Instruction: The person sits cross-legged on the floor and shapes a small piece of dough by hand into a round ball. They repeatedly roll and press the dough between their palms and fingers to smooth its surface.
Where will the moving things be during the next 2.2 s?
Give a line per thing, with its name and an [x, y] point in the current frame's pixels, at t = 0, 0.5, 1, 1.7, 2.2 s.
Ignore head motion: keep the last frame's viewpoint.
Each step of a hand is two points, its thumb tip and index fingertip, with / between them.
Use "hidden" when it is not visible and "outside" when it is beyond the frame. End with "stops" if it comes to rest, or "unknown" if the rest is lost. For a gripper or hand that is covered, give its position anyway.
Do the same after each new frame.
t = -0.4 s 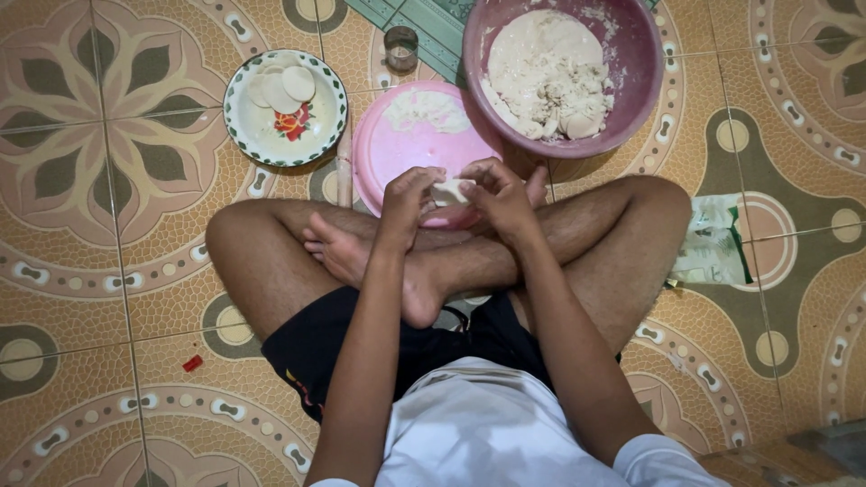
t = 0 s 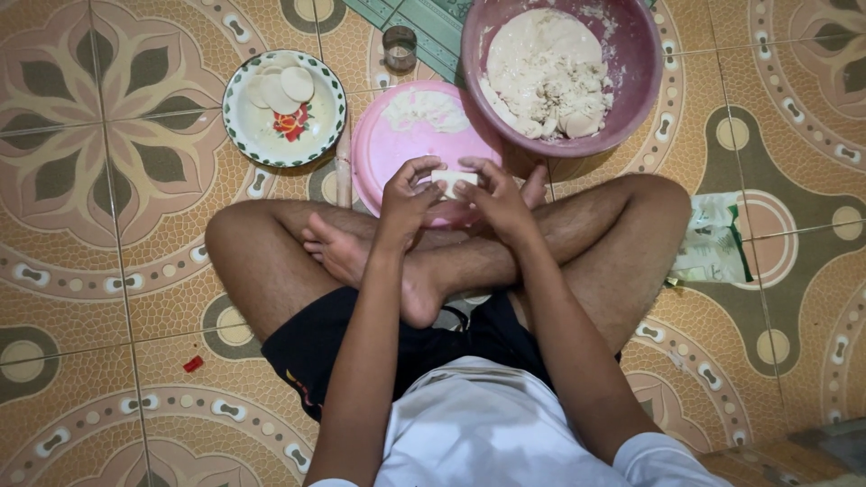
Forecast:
left hand: [446, 184]/[436, 157] [451, 185]/[446, 170] [466, 193]/[450, 162] [441, 192]/[434, 160] [444, 184]/[445, 163]

